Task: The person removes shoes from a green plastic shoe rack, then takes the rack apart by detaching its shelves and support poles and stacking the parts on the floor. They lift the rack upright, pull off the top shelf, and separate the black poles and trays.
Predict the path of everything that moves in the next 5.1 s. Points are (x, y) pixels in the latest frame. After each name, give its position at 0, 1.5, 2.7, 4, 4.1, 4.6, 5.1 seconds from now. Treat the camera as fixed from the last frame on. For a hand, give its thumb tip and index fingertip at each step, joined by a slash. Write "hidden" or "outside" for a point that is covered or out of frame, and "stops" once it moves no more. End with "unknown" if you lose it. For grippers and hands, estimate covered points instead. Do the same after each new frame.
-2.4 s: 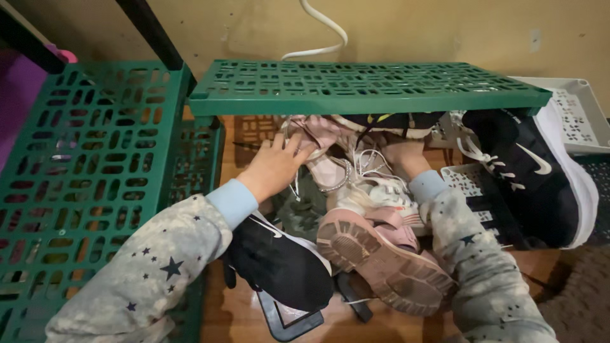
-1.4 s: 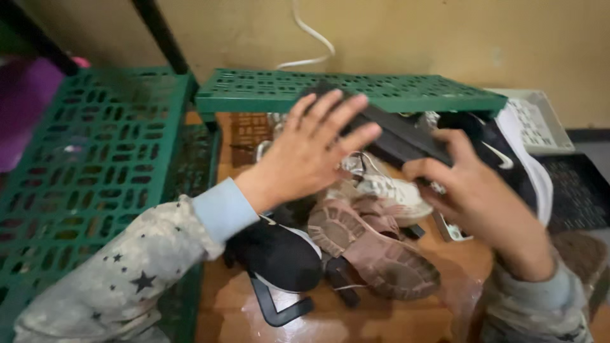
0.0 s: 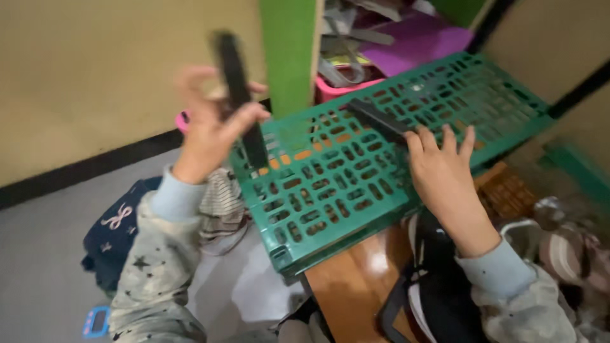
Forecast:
black square pole: (238, 100) (210, 97) (226, 90) (224, 100) stops
black square pole: (379, 121) (403, 131) (411, 130) (265, 224) (267, 225) (290, 213) (289, 216)
left hand: (252, 112)/(227, 73) (238, 111)/(232, 102) (253, 121)/(215, 92) (300, 230)/(293, 224) (305, 230)/(299, 235) (316, 223)/(308, 220) (312, 231)/(293, 206)
right hand: (422, 155)/(413, 129) (269, 143)/(265, 125) (371, 122)/(389, 88) (318, 198)/(316, 163) stops

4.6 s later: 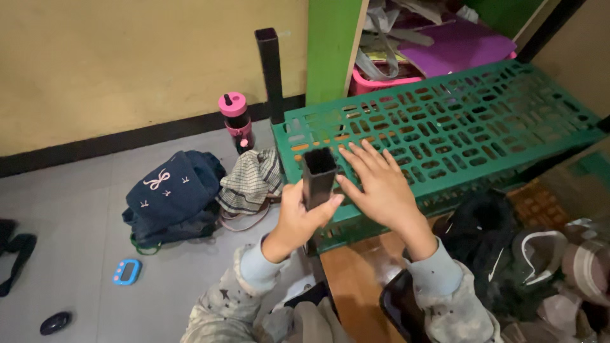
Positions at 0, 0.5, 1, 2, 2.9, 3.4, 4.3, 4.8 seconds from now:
black square pole: (318, 181) (317, 183) (357, 172) stops
green perforated shelf: (598, 175) (598, 175) (598, 175) (598, 175) (598, 175) outside outside outside
black Nike sneaker: (477, 243) (477, 243) (477, 243) (477, 243) (477, 243) (477, 243) (511, 296) (495, 283)
left hand: (338, 199)/(332, 196) (334, 207)/(319, 181) (345, 232)/(329, 214) (320, 139)/(326, 114) (443, 125)/(450, 113) (372, 204)/(387, 175) (494, 304)/(516, 302) (438, 290)/(456, 261)
right hand: (340, 180)/(344, 147) (340, 176)/(343, 145) (399, 160)/(397, 151) (412, 137)/(428, 107) (479, 159)/(495, 139) outside outside outside

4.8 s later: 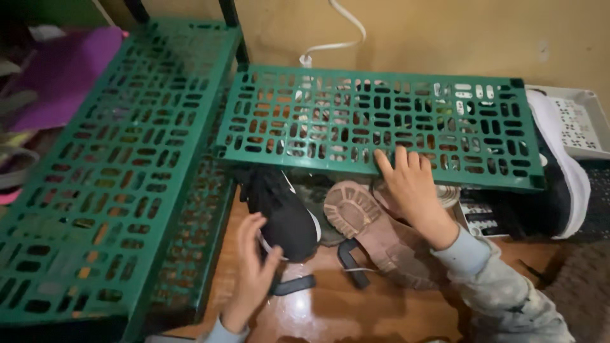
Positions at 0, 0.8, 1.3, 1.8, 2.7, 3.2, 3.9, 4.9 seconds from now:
green perforated shelf: (376, 124) (409, 108) (422, 116) (424, 115) (422, 131) (425, 129) (416, 136) (426, 133)
black U-shaped handle: (284, 286) (284, 286) (284, 286) (284, 286) (239, 232) (227, 74) (249, 69) (258, 96)
black Nike sneaker: (281, 214) (258, 206) (243, 177) (240, 125) (249, 111) stops
left hand: (279, 245)/(263, 217) (267, 243)/(263, 222) (255, 220)/(254, 213) (253, 141)/(232, 120) (246, 243)/(228, 220) (239, 92)/(218, 74) (256, 86)/(233, 65) (270, 35)/(273, 58)
right hand: (393, 171)/(380, 150) (433, 159)/(405, 131) (459, 178)/(455, 148) (460, 184)/(451, 154) (443, 192)/(426, 149) (303, 73)/(298, 37) (297, 69)/(308, 78) (296, 65)/(304, 72)

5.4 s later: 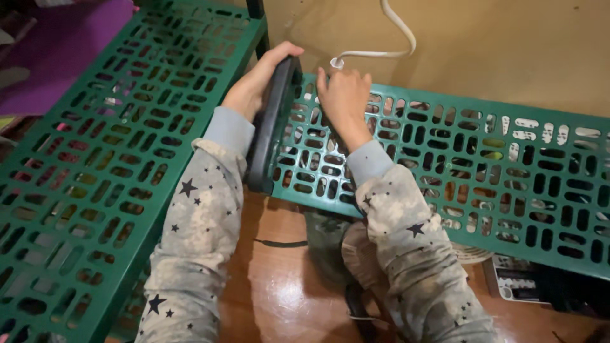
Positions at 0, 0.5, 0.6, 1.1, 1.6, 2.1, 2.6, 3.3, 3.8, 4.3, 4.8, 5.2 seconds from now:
green perforated shelf: (453, 167) (454, 174) (455, 174) (449, 168) (463, 170) (441, 173) (416, 163) (446, 194) (437, 227) stops
black U-shaped handle: (273, 122) (277, 124) (277, 124) (282, 122) (289, 127) (264, 137) (212, 153) (230, 193) (200, 246) stops
black U-shaped handle: (358, 307) (358, 307) (358, 307) (358, 307) (358, 307) (358, 307) (358, 307) (358, 307) (418, 289) (479, 270) (536, 288) (507, 333)
pink chunky sandal: (360, 255) (360, 255) (360, 255) (360, 255) (360, 255) (360, 255) (360, 255) (360, 255) (428, 304) (435, 330) (461, 320) (466, 328)
left hand: (296, 52)/(293, 72) (289, 49)/(299, 66) (277, 64)/(299, 83) (285, 166)/(292, 164) (293, 167)/(301, 164) (278, 170)/(283, 150) (235, 190)/(233, 168) (311, 289)/(313, 277) (421, 323)/(455, 311) (422, 326)/(444, 319) (443, 333)/(449, 286) (493, 326)/(515, 284)
right hand: (319, 73)/(334, 86) (322, 73)/(335, 82) (323, 73)/(335, 80) (323, 72)/(336, 81) (332, 99)/(336, 84) (575, 181)/outside (601, 177)/outside (533, 234)/(548, 214) (444, 266)/(475, 249) (493, 273)/(503, 266) (531, 315)/(542, 306) outside

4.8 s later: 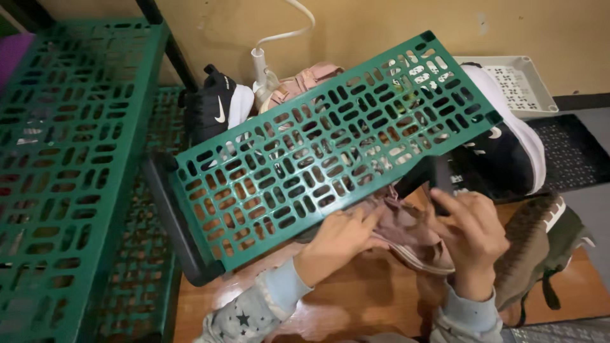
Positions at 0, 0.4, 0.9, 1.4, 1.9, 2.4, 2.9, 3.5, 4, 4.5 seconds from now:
green perforated shelf: (332, 151) (332, 151) (332, 151) (319, 174) (327, 164) (331, 155) (335, 163) (336, 175) (338, 169) (333, 174)
black U-shaped handle: (434, 179) (429, 225) (411, 232) (488, 86) (482, 80) (478, 94) (488, 103) (471, 113) (475, 112) (469, 114)
left hand: (387, 245)/(384, 206) (420, 224)/(425, 185) (423, 214)/(438, 203) (375, 178)/(379, 153) (381, 163)/(384, 148) (383, 164)/(387, 148) (409, 86)/(401, 81) (454, 40)/(438, 52) (450, 54)/(445, 64) (444, 50)/(433, 68)
right hand: (437, 201)/(439, 190) (412, 255)/(425, 247) (448, 204)/(447, 185) (471, 115)/(508, 88) (471, 102)/(494, 75) (475, 101)/(474, 108) (527, 94)/(479, 86) (474, 104)/(453, 89) (480, 97)/(452, 78) (472, 100)/(449, 84)

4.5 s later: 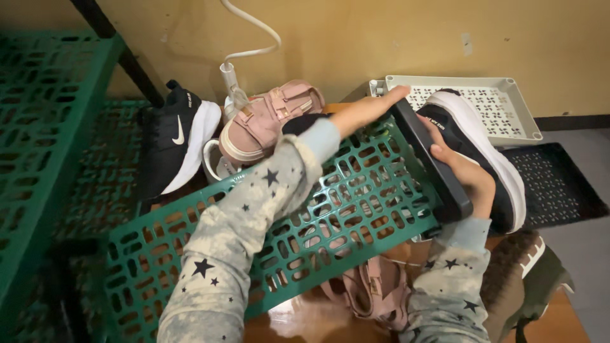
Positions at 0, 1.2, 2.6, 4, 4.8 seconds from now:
green perforated shelf: (281, 223) (269, 223) (264, 233) (258, 257) (270, 277)
black U-shaped handle: (431, 158) (419, 149) (402, 157) (382, 227) (382, 227)
left hand: (407, 86)/(400, 100) (405, 240)/(398, 184) (397, 220)/(401, 202) outside/(172, 327) outside/(203, 316)
right hand: (432, 146)/(413, 121) (439, 196)/(424, 191) (385, 99)/(379, 122) (308, 286)/(259, 272) (339, 281)/(296, 250)

